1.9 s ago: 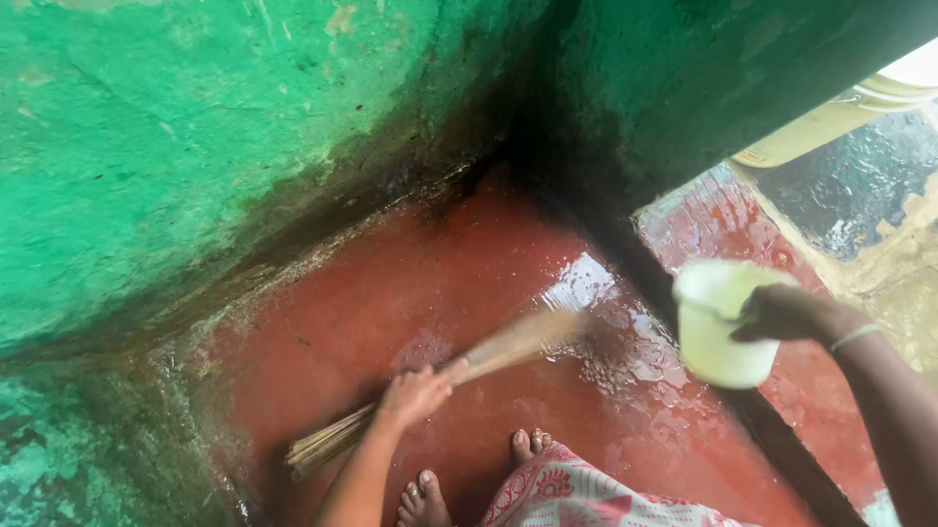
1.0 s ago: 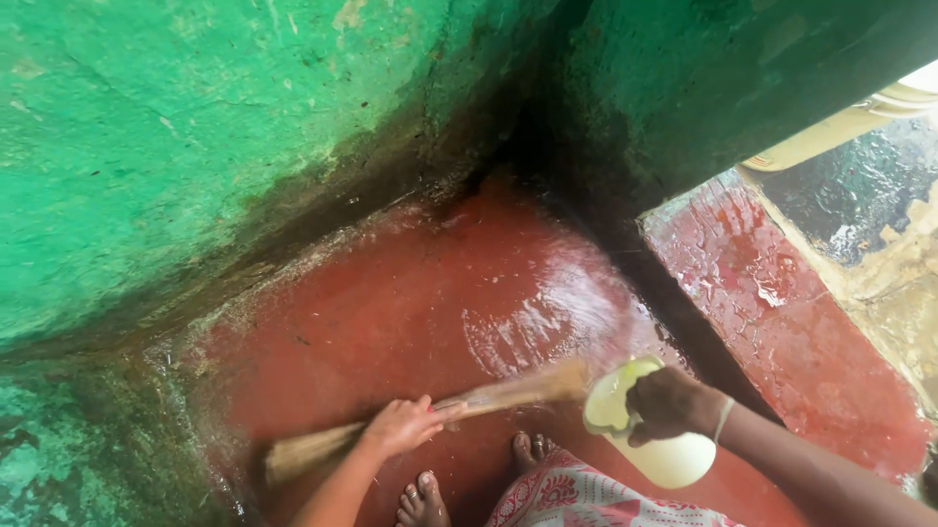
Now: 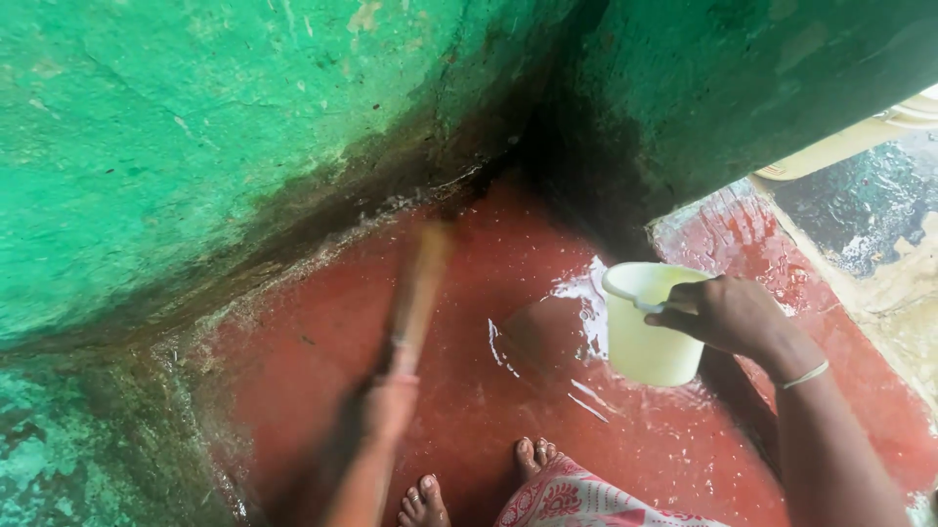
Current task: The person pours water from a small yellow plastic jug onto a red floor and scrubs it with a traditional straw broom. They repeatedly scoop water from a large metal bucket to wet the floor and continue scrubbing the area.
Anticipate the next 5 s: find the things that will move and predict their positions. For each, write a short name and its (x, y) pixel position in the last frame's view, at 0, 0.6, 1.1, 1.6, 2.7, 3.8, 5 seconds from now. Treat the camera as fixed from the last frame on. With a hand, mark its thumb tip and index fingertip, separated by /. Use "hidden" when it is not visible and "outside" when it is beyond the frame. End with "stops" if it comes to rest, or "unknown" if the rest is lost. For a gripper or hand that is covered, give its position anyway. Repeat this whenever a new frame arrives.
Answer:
straw broom with pink band: (399, 369) (460, 360) (445, 316) (435, 304) (420, 298) (414, 407) (411, 393)
pale yellow plastic jug: (654, 322) (644, 303) (642, 300) (646, 310) (647, 309) (530, 435) (537, 406)
left hand: (407, 382)/(399, 356) (469, 366)/(467, 356) (461, 326)/(458, 295) (450, 319)/(447, 293) (430, 305)/(431, 272) (419, 411)/(419, 400) (410, 405)/(427, 374)
right hand: (655, 318)/(669, 313) (653, 309)/(666, 303) (653, 310)/(663, 301) (651, 315)/(664, 305) (654, 321)/(668, 312) (501, 435)/(518, 401) (524, 408)/(538, 377)

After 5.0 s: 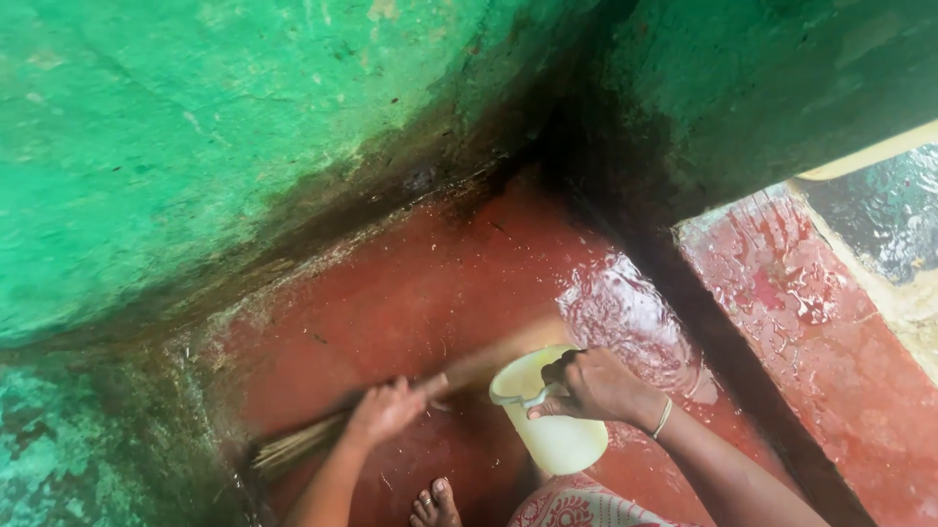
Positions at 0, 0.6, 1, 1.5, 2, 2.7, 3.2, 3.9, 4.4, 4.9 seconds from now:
straw broom with pink band: (421, 391) (450, 343) (480, 391) (497, 366) (476, 343) (460, 367) (465, 364) (443, 300) (448, 311) (439, 323)
pale yellow plastic jug: (551, 411) (562, 404) (569, 404) (576, 406) (604, 419) (602, 412) (605, 411) (606, 402) (633, 343) (639, 346)
left hand: (420, 402)/(437, 371) (458, 345)/(467, 314) (485, 396)/(501, 376) (502, 370)/(514, 336) (481, 347)/(485, 312) (464, 370)/(480, 343) (471, 365)/(487, 333) (456, 310)/(458, 276) (461, 322)/(466, 285) (450, 334)/(454, 300)
right hand: (537, 414)/(553, 381) (548, 405)/(564, 380) (551, 405)/(571, 379) (559, 403)/(570, 377) (565, 383)/(597, 369) (562, 385)/(590, 366) (565, 380)/(592, 364) (578, 372)/(603, 354) (632, 346)/(649, 333) (635, 339)/(650, 331)

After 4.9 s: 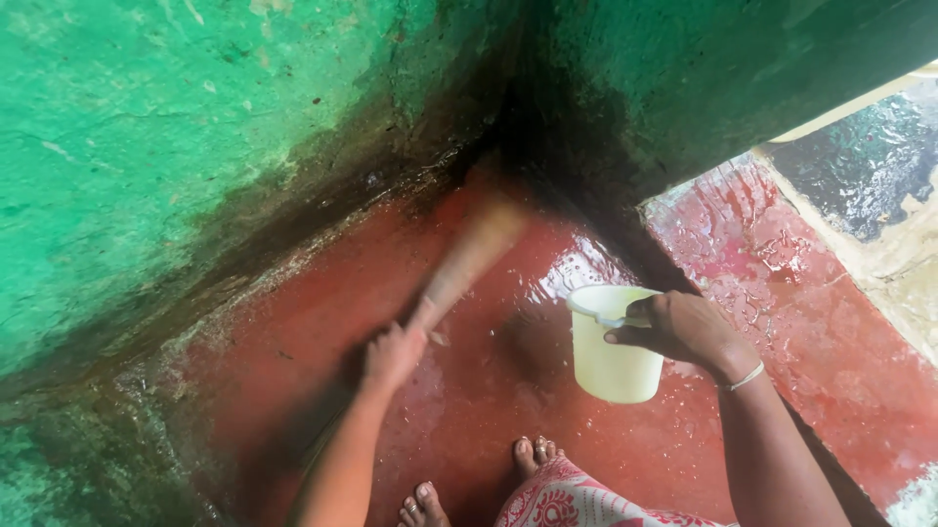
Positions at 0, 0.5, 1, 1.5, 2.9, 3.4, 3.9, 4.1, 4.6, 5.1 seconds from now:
straw broom with pink band: (413, 331) (374, 372) (384, 381) (404, 370) (514, 315) (569, 266) (530, 293) (532, 283) (574, 270) (485, 310)
pale yellow plastic jug: (617, 343) (641, 332) (696, 299) (772, 219) (783, 228) stops
left hand: (426, 341)/(427, 304) (389, 379)/(392, 342) (395, 392)/(401, 358) (412, 379)/(421, 345) (420, 396)/(342, 376) (425, 408)/(341, 382) (424, 407)/(341, 381) unknown
right hand: (611, 338)/(628, 326) (641, 323)/(659, 321) (701, 282)/(726, 287) (760, 248)/(762, 258) (539, 375)/(550, 360) (564, 327)/(575, 328) (552, 343)/(561, 347) (546, 332)/(555, 332) (574, 332)/(583, 331) (519, 364)/(533, 356)

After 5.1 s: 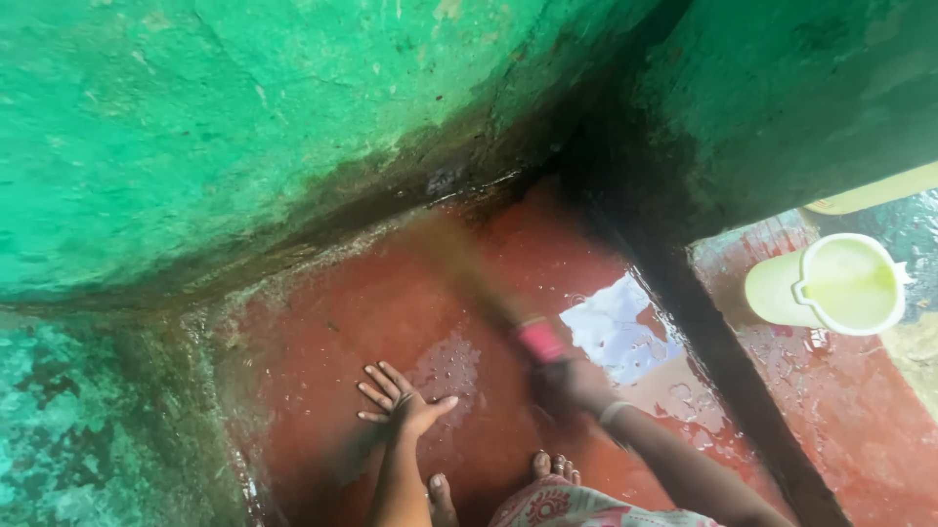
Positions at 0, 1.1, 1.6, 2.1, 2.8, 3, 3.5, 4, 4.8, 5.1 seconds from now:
straw broom with pink band: (523, 322) (471, 374) (544, 323) (600, 292) (560, 307) (474, 382) (536, 326) (593, 297) (522, 339) (561, 324)
right hand: (549, 377)/(561, 373) (528, 406)/(544, 387) (564, 373)/(570, 371) (605, 341)/(621, 346) (574, 360)/(583, 360) (533, 411)/(551, 391) (556, 377)/(557, 368) (599, 350)/(616, 352) (546, 394)/(553, 383) (587, 367)/(602, 374)

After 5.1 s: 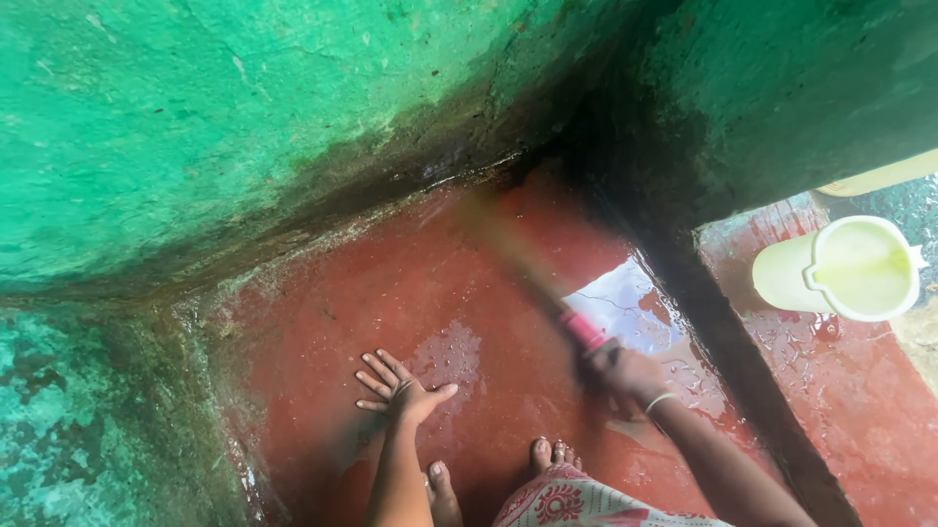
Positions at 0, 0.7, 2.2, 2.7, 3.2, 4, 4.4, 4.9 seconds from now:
straw broom with pink band: (564, 312) (597, 293) (609, 275) (596, 285) (510, 344) (596, 288) (500, 357) (556, 308)
right hand: (591, 355)/(606, 362) (607, 343)/(626, 348) (620, 323)/(642, 323) (617, 333)/(635, 333) (564, 388)/(581, 372) (605, 341)/(621, 345) (552, 401)/(564, 385) (576, 361)/(585, 357)

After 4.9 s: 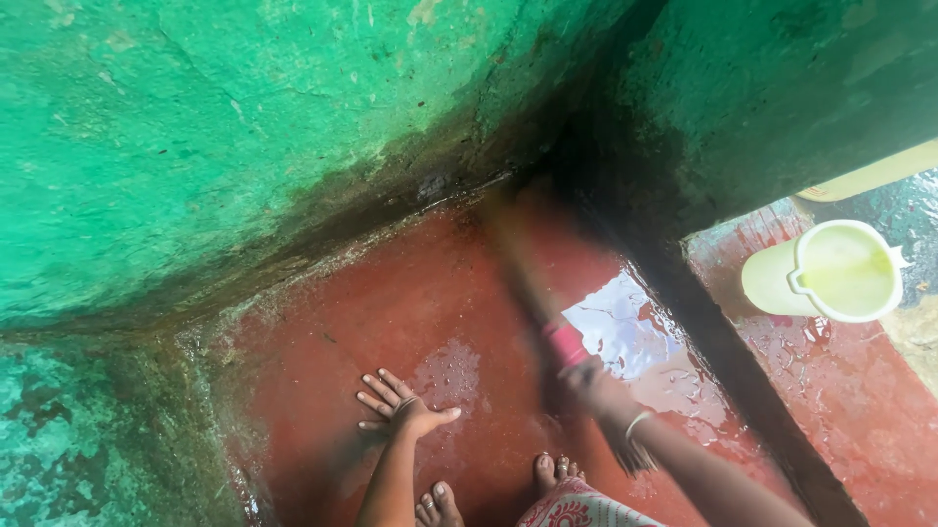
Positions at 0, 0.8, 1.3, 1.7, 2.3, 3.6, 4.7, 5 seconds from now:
straw broom with pink band: (551, 322) (476, 386) (550, 322) (570, 308) (505, 345) (540, 328) (607, 281) (614, 285)
right hand: (573, 375)/(582, 370) (530, 419)/(549, 405) (563, 372)/(578, 372) (592, 355)/(612, 354) (552, 379)/(567, 370) (573, 373)/(587, 369) (608, 327)/(619, 333) (615, 331)/(637, 339)

